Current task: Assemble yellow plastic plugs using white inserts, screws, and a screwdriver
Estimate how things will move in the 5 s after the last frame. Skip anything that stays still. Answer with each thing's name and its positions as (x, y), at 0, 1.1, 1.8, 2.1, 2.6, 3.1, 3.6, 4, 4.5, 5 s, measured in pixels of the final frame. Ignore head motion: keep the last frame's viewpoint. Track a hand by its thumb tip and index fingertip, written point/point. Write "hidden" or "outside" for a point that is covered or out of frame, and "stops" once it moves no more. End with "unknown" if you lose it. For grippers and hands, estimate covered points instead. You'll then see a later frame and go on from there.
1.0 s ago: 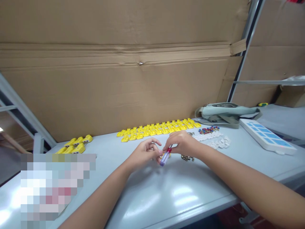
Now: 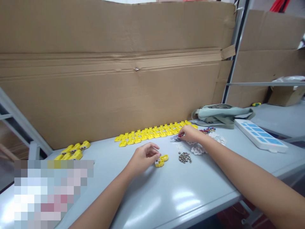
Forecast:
purple-handled screwdriver: (180, 135) (170, 135) (151, 155) stops
yellow plastic plug housing: (162, 161) (163, 161) (138, 147) (152, 152) (157, 151) (160, 151) (160, 151) (158, 154) (154, 156) (118, 152)
white plug insert: (157, 163) (156, 161) (144, 144) (158, 148) (160, 150) (162, 149) (163, 150) (164, 149) (158, 145) (163, 143)
left hand: (161, 155)/(159, 151) (162, 169)/(165, 159) (143, 140)/(141, 141) (158, 145)/(158, 150) (158, 147)/(158, 157) (161, 145)/(160, 157) (162, 145)/(161, 156) (159, 144)/(160, 155) (157, 145)/(157, 151) (123, 145)/(114, 151)
right hand: (181, 137)/(179, 138) (165, 141)/(164, 137) (156, 154)/(155, 152) (154, 152)/(163, 153) (158, 154)/(170, 154) (159, 151)/(172, 151) (160, 151)/(173, 152) (158, 153)/(171, 151) (157, 147)/(162, 150) (161, 144)/(164, 147)

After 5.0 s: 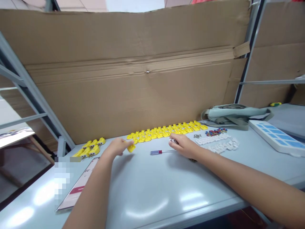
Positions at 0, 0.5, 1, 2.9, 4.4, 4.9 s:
yellow plastic plug housing: (131, 148) (127, 153) (128, 143) stops
white plug insert: (173, 141) (172, 145) (172, 146) hidden (168, 150) (169, 154)
left hand: (135, 142)/(127, 147) (128, 159)/(125, 153) (128, 144)/(128, 145) (161, 147)/(162, 143) (172, 156)/(172, 149) (173, 156)/(171, 156)
right hand: (170, 142)/(173, 145) (170, 148)/(174, 150) (170, 148)/(174, 151) unknown

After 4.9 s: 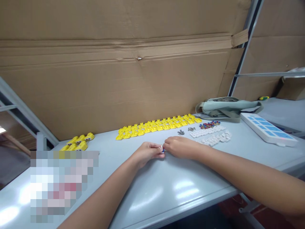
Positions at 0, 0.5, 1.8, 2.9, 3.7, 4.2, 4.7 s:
white plug insert: (163, 149) (160, 148) (156, 156) (156, 156) (156, 155) (163, 151) (164, 150)
left hand: (167, 150)/(164, 151) (161, 149)/(161, 149) (155, 147)/(155, 147) (167, 134)/(168, 137) (156, 160)/(162, 153) (165, 154)/(162, 151) (164, 154)/(163, 157)

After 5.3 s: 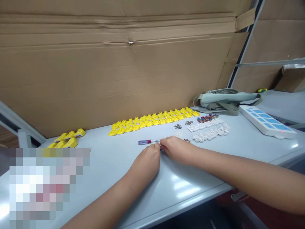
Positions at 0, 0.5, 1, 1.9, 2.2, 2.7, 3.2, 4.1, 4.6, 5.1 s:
white plug insert: (160, 147) hidden hidden (153, 147) (152, 148) (153, 150) (153, 148) (153, 145) (157, 142) (225, 110)
left hand: (153, 154)/(159, 156) (155, 155)/(159, 154) (156, 153)/(158, 154) (150, 147)/(151, 153) (148, 150)/(149, 154) (153, 150)/(156, 148) (166, 153)/(167, 156) (152, 148)/(153, 148) (155, 143)/(159, 142) (145, 138)/(150, 132)
right hand: (164, 148)/(165, 152) (165, 149)/(163, 153) (164, 146)/(166, 152) (187, 116)/(189, 119) (214, 111)/(216, 112) (214, 114)/(217, 114) (213, 111)/(214, 111) (167, 142)/(161, 141) (157, 149)/(159, 142) (226, 115)/(220, 110)

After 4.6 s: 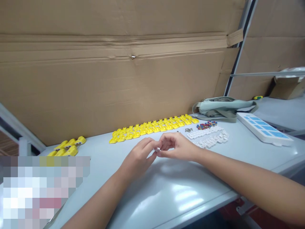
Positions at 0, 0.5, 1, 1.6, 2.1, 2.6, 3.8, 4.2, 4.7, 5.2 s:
purple-handled screwdriver: (152, 149) (152, 149) (152, 149) (152, 149) (152, 149) hidden (164, 140) (162, 141) (162, 142) (162, 139)
white plug insert: (158, 150) (223, 118) (227, 131) (228, 134) (230, 136) stops
yellow plastic plug: (71, 151) (71, 151) (71, 151) (71, 151) hidden hidden (163, 156) stops
left hand: (156, 151)/(160, 150) (146, 145)/(150, 140) (144, 145)/(146, 140) (136, 141)/(137, 139) (78, 145)/(71, 151) (90, 137)/(84, 137) (163, 162)/(165, 160) (163, 163)/(167, 157) (163, 162)/(168, 153) (162, 162)/(168, 152)
right hand: (157, 157)/(159, 150) (224, 123)/(218, 118) (238, 134)/(224, 131) (233, 135)/(222, 132) (167, 152)/(161, 150) unknown

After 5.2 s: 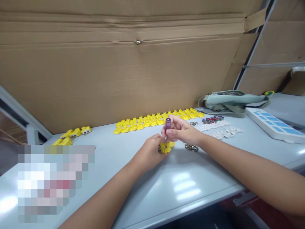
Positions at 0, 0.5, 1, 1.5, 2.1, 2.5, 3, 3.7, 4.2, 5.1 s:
purple-handled screwdriver: (167, 130) (166, 131) (165, 128) (165, 130) (169, 122) (168, 141) (167, 143) (170, 131) (168, 134) (168, 138)
left hand: (166, 153)/(172, 144) (166, 152)/(173, 145) (167, 153)/(173, 146) (168, 153)/(172, 143) (168, 157)/(173, 145) (171, 155)/(163, 139) (169, 153)/(158, 143) (164, 158)/(167, 149) stops
right hand: (166, 133)/(170, 130) (166, 138)/(163, 135) (165, 131)/(159, 134) (165, 138)/(165, 139) (168, 131)/(166, 132) (169, 156)/(170, 147) (170, 153)/(169, 148) (169, 132)/(169, 131) (165, 136)/(168, 127) (171, 135)/(168, 136)

